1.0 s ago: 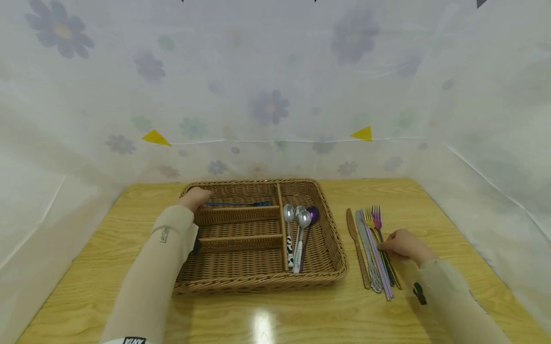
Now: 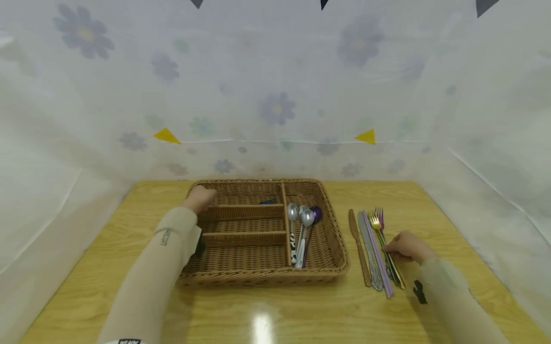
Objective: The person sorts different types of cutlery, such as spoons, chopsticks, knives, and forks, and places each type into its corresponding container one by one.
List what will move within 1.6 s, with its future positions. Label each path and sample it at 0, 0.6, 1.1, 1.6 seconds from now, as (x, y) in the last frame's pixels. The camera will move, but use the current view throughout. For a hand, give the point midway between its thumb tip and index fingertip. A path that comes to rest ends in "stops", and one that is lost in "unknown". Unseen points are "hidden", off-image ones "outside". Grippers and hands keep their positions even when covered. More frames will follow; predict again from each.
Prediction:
gold fork: (387, 250) (386, 246) (364, 228) hidden
left hand: (215, 192) (227, 195) (241, 201) unknown
right hand: (390, 253) (387, 244) (364, 228) unknown

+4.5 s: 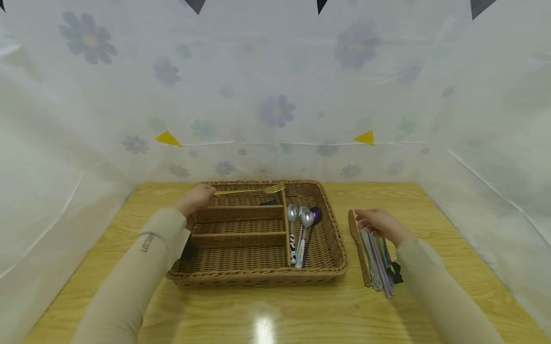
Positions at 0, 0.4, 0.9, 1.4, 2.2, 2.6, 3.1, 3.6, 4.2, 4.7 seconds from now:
gold fork: (247, 191) (240, 199) (240, 201) (240, 204) (245, 205) stops
purple fork with ornate handle: (385, 247) (385, 247) (385, 247) (385, 247) (386, 246) (388, 246) (394, 241) (375, 232) (347, 221) (325, 213)
right hand: (357, 214) (365, 217) (364, 220) (380, 226) (387, 243) (391, 244) (394, 238) (372, 227) (344, 215) (322, 207)

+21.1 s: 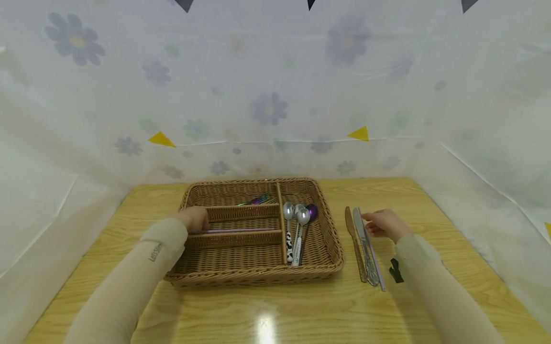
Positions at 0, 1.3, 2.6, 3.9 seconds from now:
lilac chopstick: (372, 250) (379, 246) (312, 222) (278, 215)
left hand: (204, 229) (221, 221) (261, 227) (281, 231)
right hand: (367, 217) (377, 235) (312, 208) (297, 198)

